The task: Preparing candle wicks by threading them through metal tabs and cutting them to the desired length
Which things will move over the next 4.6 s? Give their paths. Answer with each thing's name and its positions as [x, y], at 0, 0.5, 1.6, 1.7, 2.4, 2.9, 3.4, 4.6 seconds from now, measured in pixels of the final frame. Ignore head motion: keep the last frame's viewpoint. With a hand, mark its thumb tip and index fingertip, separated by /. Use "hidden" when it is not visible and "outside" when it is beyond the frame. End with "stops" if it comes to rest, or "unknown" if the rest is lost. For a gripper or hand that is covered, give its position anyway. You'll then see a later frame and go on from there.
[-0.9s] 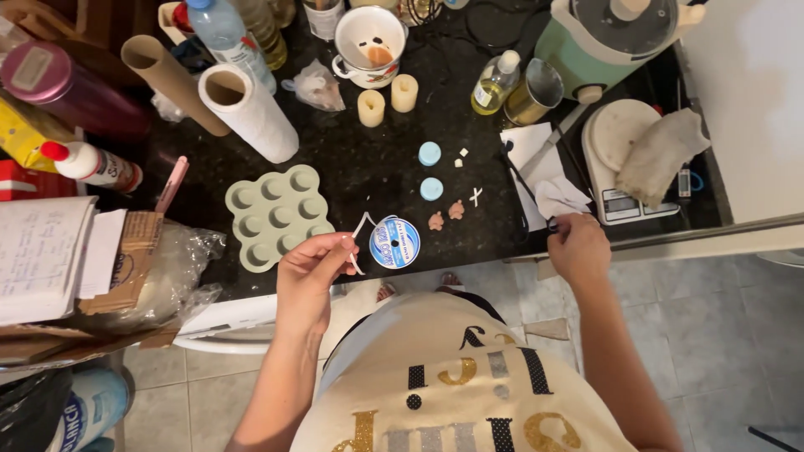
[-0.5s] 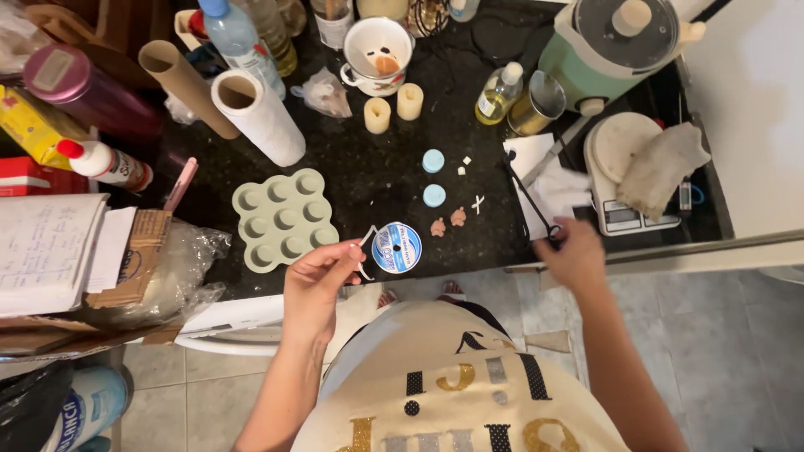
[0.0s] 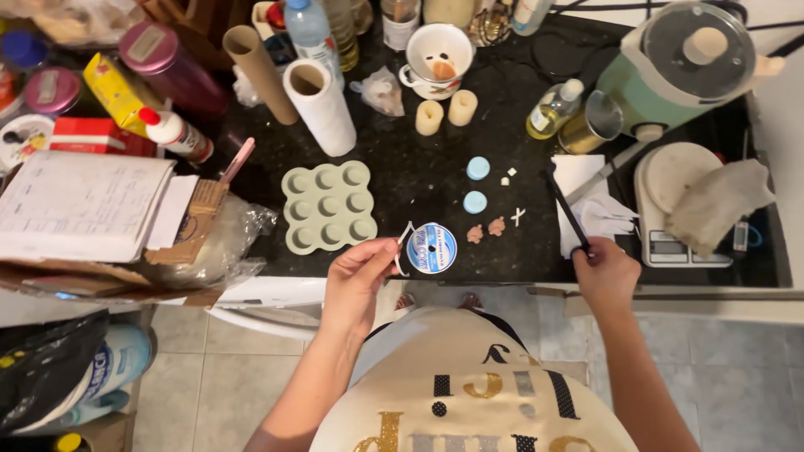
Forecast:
black wick trimmer scissors: [569, 216] [481, 298] [459, 293] [460, 294] [468, 299] [463, 296] stops
white candle wick: [402, 240] [397, 239] [399, 255] [399, 256] [383, 221] [388, 225] stops
left hand: [395, 247]/[396, 241] [391, 248]/[394, 245] [398, 251]/[399, 251] [397, 251]/[399, 252] [376, 223]/[380, 221] [383, 224]/[391, 225] [383, 229]/[393, 229] [381, 231]/[391, 230]
right hand: [578, 255]/[588, 243] [518, 329]/[496, 331] [480, 324]/[473, 324] [478, 325]/[475, 326] [496, 333]/[502, 322] [491, 332]/[480, 316] [493, 332]/[470, 319] [480, 326]/[479, 326]

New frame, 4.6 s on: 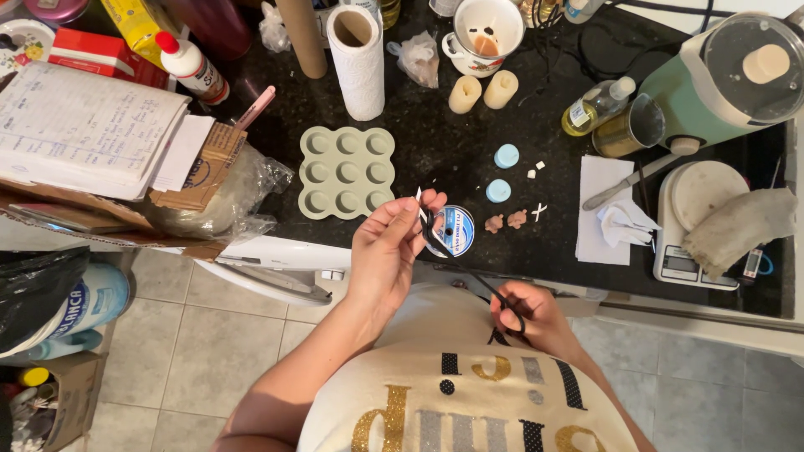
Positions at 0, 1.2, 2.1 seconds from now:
black wick trimmer scissors: [477, 277] [604, 231] [602, 213]
white candle wick: [420, 201] [478, 208] [546, 241]
left hand: [414, 202]/[423, 202] [475, 215]/[471, 207] [543, 247]/[539, 242]
right hand: [497, 313]/[491, 313] [607, 274]/[621, 263] [594, 244]/[597, 231]

